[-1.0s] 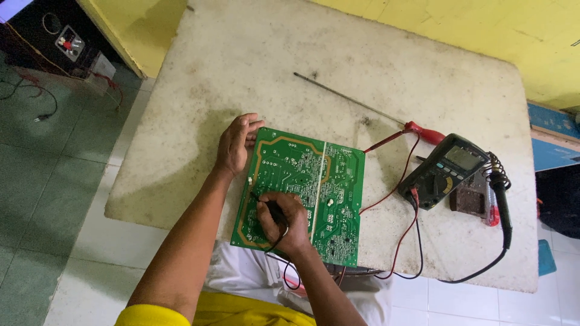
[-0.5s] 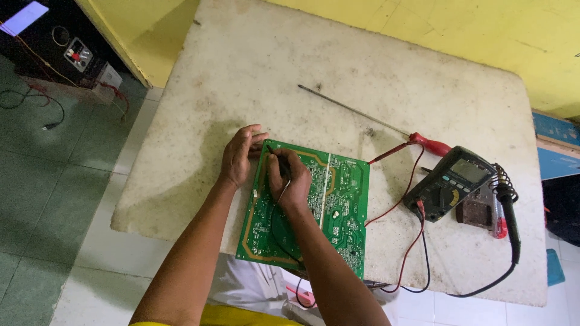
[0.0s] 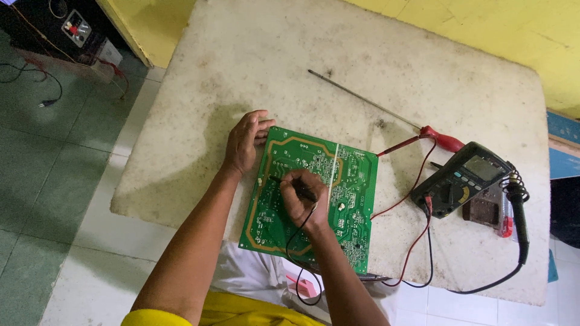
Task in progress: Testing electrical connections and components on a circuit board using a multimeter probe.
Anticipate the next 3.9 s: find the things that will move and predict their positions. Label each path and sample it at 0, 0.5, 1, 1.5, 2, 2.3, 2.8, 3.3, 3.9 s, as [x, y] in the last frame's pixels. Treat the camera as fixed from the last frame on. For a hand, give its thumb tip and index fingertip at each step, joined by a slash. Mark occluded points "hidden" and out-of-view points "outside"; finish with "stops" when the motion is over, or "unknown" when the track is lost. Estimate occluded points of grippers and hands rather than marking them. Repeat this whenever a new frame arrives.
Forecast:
black multimeter probe: [297, 188] [291, 190] [291, 192] [289, 191] [295, 180] [298, 162] [289, 156] stops
right hand: [284, 183]/[283, 184] [278, 185]/[278, 184] [280, 186]/[282, 182] [282, 189]/[281, 185] [281, 174]/[281, 176] [288, 154]/[288, 152] [281, 153]/[281, 139] stops

